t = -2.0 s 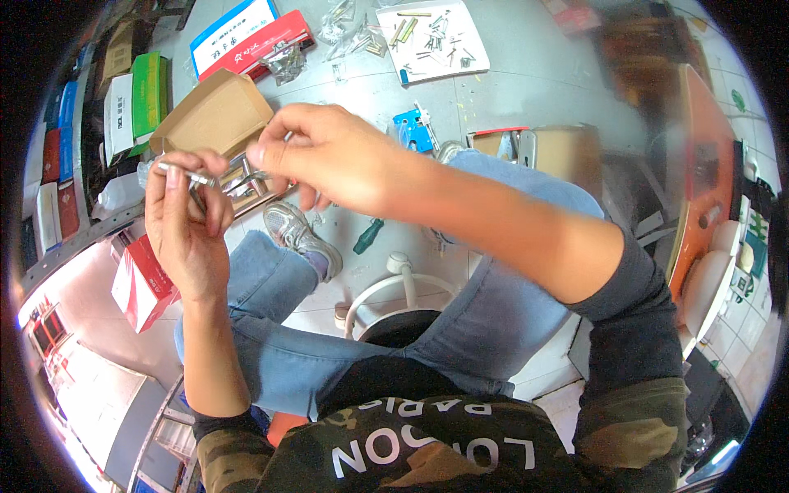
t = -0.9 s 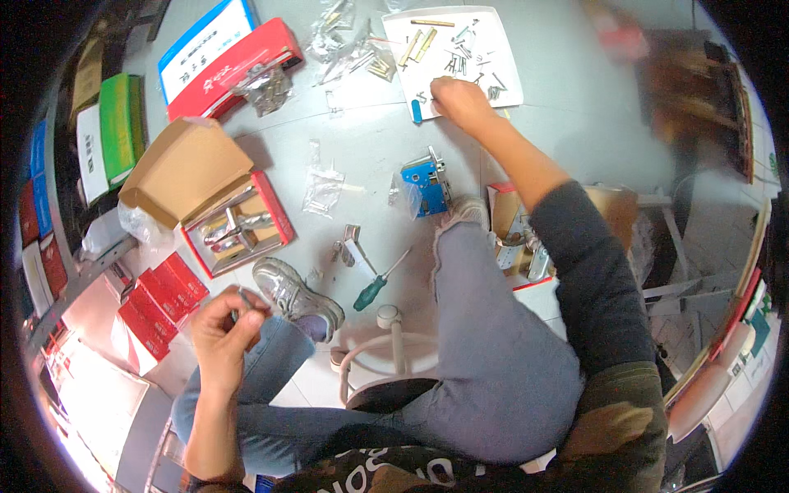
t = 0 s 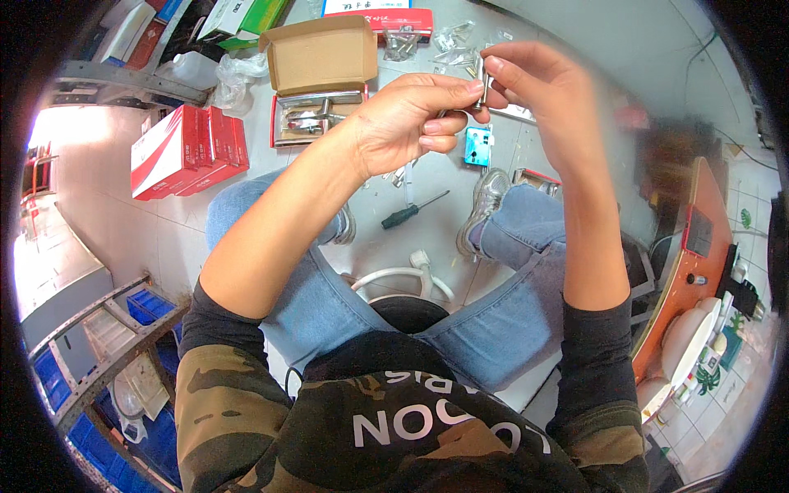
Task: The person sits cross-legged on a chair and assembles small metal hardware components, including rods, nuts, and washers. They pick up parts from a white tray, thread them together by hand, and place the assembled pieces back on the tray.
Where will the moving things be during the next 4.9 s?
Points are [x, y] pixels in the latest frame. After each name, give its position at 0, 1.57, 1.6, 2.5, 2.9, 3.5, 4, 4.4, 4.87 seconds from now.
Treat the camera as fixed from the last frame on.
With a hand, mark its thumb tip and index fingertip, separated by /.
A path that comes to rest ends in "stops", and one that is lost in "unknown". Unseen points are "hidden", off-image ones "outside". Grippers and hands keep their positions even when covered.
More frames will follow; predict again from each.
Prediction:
silver threaded sleeve: [480, 76] [482, 69] [481, 69] [491, 79] [455, 60] [436, 59] [439, 67] [436, 71] [436, 73]
long silver screw: hidden [443, 103] [443, 103] [509, 59] [489, 60] [474, 66] [475, 75] [464, 79] [478, 85]
left hand: [475, 83]/[495, 104] [474, 76]/[493, 101] [474, 77]/[493, 100] [486, 98]/[489, 109] [446, 71]/[440, 61] [433, 67]/[436, 55] [439, 75]/[437, 62] [439, 80]/[436, 68] [432, 79]/[430, 70]
right hand: [493, 63]/[486, 56] [499, 53]/[489, 47] [499, 53]/[489, 48] [529, 43]/[521, 31] [512, 62]/[512, 61] [495, 66]/[493, 74] [483, 78]/[491, 82] [478, 84]/[487, 85] [475, 87]/[481, 78]

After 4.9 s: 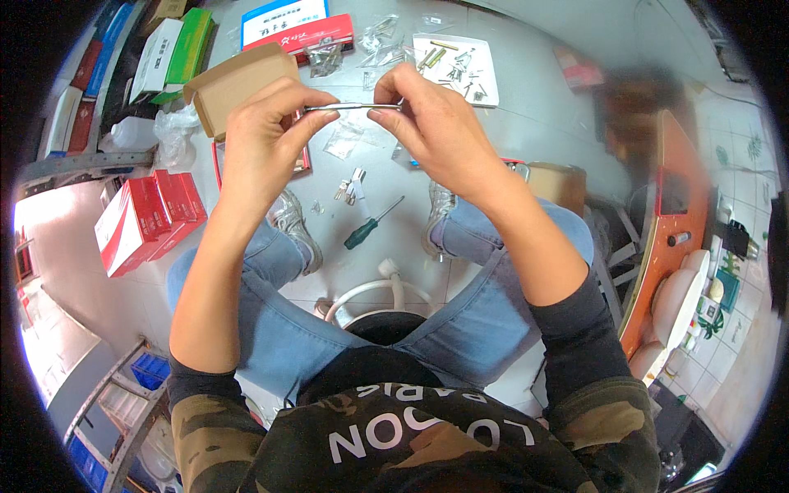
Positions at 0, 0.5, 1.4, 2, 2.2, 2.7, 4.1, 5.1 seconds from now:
silver threaded sleeve: [333, 107] [328, 109] [312, 119] [315, 138] [327, 147] hidden [330, 143] [325, 143]
long silver screw: [381, 106] [380, 107] [350, 113] hidden hidden hidden hidden [353, 120]
left hand: [329, 115]/[326, 105] [326, 121]/[324, 109] [318, 108]/[318, 115] [310, 113]/[311, 127] [329, 142]/[318, 147] [334, 151]/[326, 161] [328, 131]/[324, 154] [323, 129]/[316, 154]
right hand: [377, 111]/[384, 95] [374, 108]/[387, 103] [367, 112]/[383, 105] [363, 132]/[378, 118] [366, 127]/[376, 112] [357, 140]/[365, 138] [351, 118]/[354, 123] [353, 124]/[359, 118]

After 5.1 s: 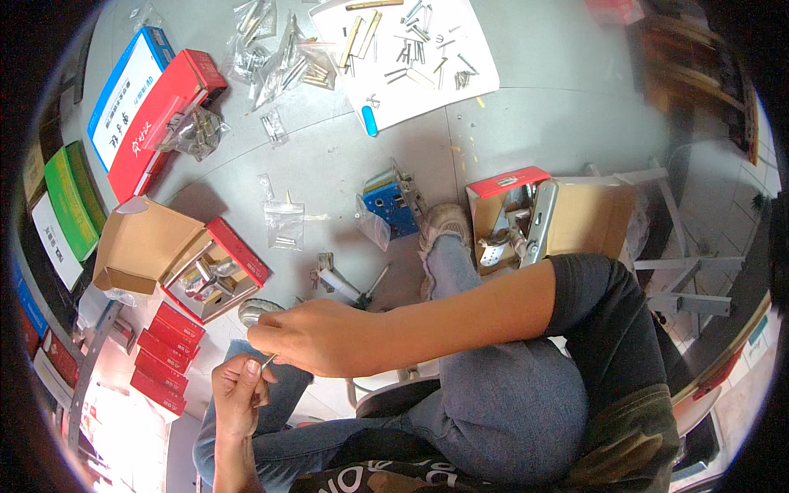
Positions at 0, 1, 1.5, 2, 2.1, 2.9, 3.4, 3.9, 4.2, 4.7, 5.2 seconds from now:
silver threaded sleeve: [264, 365] [249, 362] [259, 374] [276, 385] [273, 381] [290, 394] [247, 399] [232, 385] [227, 392] [240, 404] [262, 381]
silver threaded sleeve: hidden [235, 374] [241, 391] [278, 415] [277, 408] [270, 401] [266, 397] [259, 400] [255, 406] [264, 404] [283, 375]
long silver screw: [272, 356] [274, 347] [277, 359] [295, 374] [293, 371] [250, 375] [226, 376] [214, 374] [206, 380] [223, 397] [257, 365]
long brass screw: hidden hidden hidden hidden hidden hidden hidden hidden hidden [271, 392] [288, 370]
left hand: [249, 358]/[265, 382] [264, 364]/[258, 359] [258, 376]/[255, 364] [196, 386]/[284, 383] [193, 384]/[279, 373] [291, 397]/[297, 390] [230, 390]/[250, 394] [224, 386]/[231, 381] [238, 396]/[219, 375] [261, 402]/[248, 387] [276, 391]/[279, 369]
right hand: [277, 363]/[278, 342] [280, 342]/[305, 343] [285, 359]/[299, 353] [303, 375]/[316, 364] [301, 372]/[314, 363] [300, 392]/[314, 375] [463, 64]/[450, 55] [451, 58]/[451, 50] [347, 290]/[334, 295] [281, 409]/[283, 398] [307, 373]/[302, 367]

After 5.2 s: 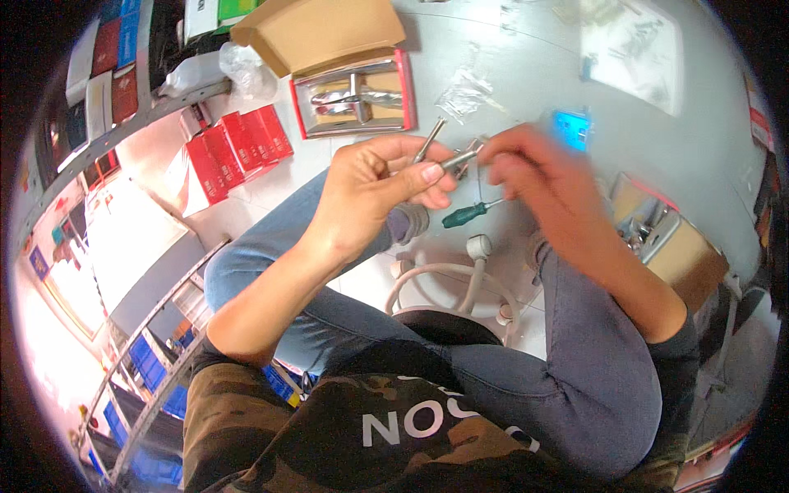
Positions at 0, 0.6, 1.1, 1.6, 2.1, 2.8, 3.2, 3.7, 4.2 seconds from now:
silver threaded sleeve: [422, 153] [425, 159] [414, 167] [405, 165] [398, 165] [401, 163] [391, 165] [395, 168] [398, 169]
silver threaded sleeve: [454, 160] [454, 170] [450, 174] [444, 168] [441, 161] [439, 165] [435, 164] [438, 169] [441, 170]
long silver screw: [435, 131] [437, 139] [434, 145] [427, 142] [423, 135] [417, 138] [404, 134] [409, 135] [411, 137]
long brass screw: [476, 152] [480, 157] [477, 170] [489, 161] [491, 160] [473, 168] [483, 166] [473, 169] [473, 172]
left hand: [436, 168]/[446, 157] [438, 174]/[448, 163] [437, 182]/[439, 163] [429, 177]/[433, 159] [434, 171]/[426, 138] [445, 168]/[431, 165] [438, 174]/[425, 161] [439, 177]/[427, 164] [439, 174]/[431, 168]
right hand: [500, 164]/[490, 160] [503, 161]/[494, 149] [492, 168]/[485, 155] [488, 160]/[489, 151] [488, 171]/[497, 163] [486, 175]/[491, 170] [487, 178]/[492, 171] [481, 178]/[485, 165] [478, 183]/[483, 161]

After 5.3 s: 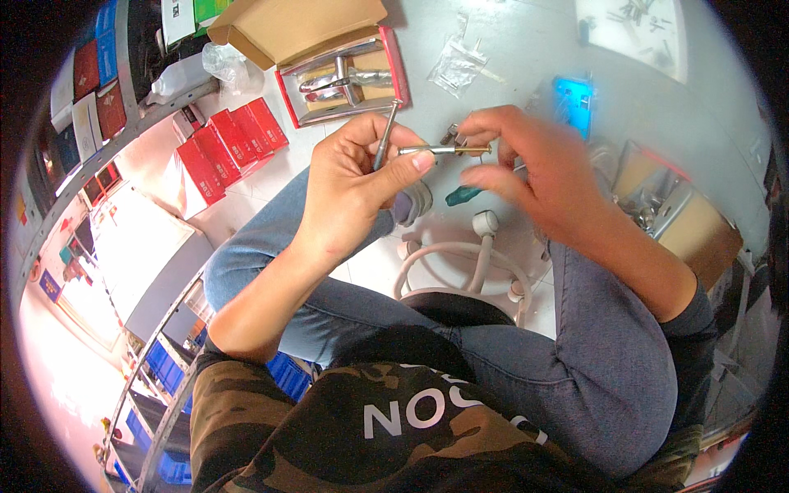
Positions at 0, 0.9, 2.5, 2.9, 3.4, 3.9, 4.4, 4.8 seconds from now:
silver threaded sleeve: [381, 153] [429, 141] [467, 182] [466, 182] [467, 184] stops
silver threaded sleeve: [427, 150] [395, 117] [460, 180] [457, 180] [458, 186] [455, 191] stops
long silver screw: [391, 118] [469, 130] [475, 154] [476, 154] [479, 162] [481, 174] [483, 167] [484, 175]
long brass screw: [472, 149] [418, 95] [465, 154] [464, 153] [468, 161] [471, 173] stops
left hand: [430, 157]/[420, 149] [378, 115]/[404, 136] [458, 195]/[476, 198] [455, 195]/[470, 197] [457, 203]/[466, 201] [453, 204]/[460, 202] stops
right hand: [475, 162]/[478, 138] [495, 124]/[493, 134] [477, 133]/[463, 122] [480, 131]/[481, 137] [480, 141]/[495, 150] [498, 161]/[503, 158] [500, 160]/[502, 151] [498, 176]/[500, 163]

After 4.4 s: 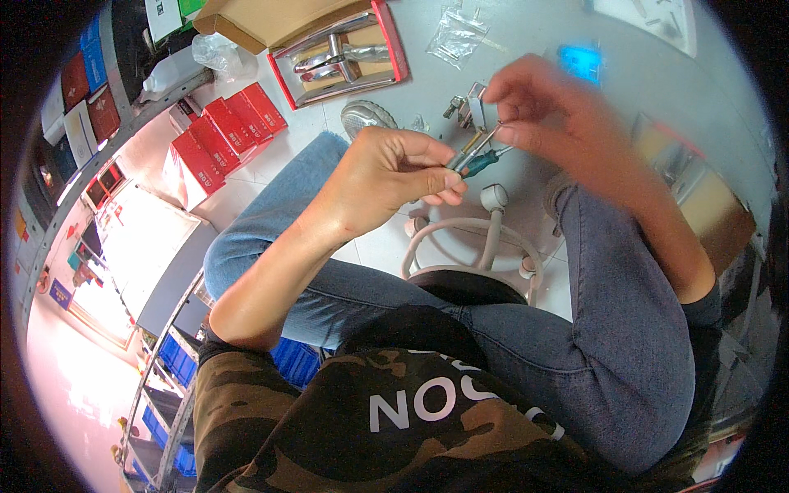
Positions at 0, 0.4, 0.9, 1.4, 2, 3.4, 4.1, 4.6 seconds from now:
silver threaded sleeve: [467, 159] [471, 161] [466, 160] [423, 113] hidden [410, 198] [392, 187] [406, 190]
silver threaded sleeve: [455, 161] [457, 164] [453, 161] [340, 110] hidden hidden hidden hidden
long silver screw: [488, 137] [490, 146] [487, 146] [465, 129] hidden [439, 198] [433, 197] [437, 206]
long brass screw: [473, 143] [477, 145] [477, 144] [379, 100] hidden hidden hidden hidden
left hand: [452, 177]/[458, 170] [456, 179]/[461, 172] [452, 176]/[455, 169] [354, 113]/[357, 88] [139, 213]/[165, 174] [358, 191]/[380, 170] [376, 212]/[390, 159] [388, 190]/[404, 166]
right hand: [506, 128]/[508, 119] [505, 146]/[506, 133] [498, 145]/[511, 134] [489, 148]/[512, 169] [294, 462]/[331, 405] [444, 214]/[462, 203] [441, 214]/[462, 205] [438, 223]/[463, 211]

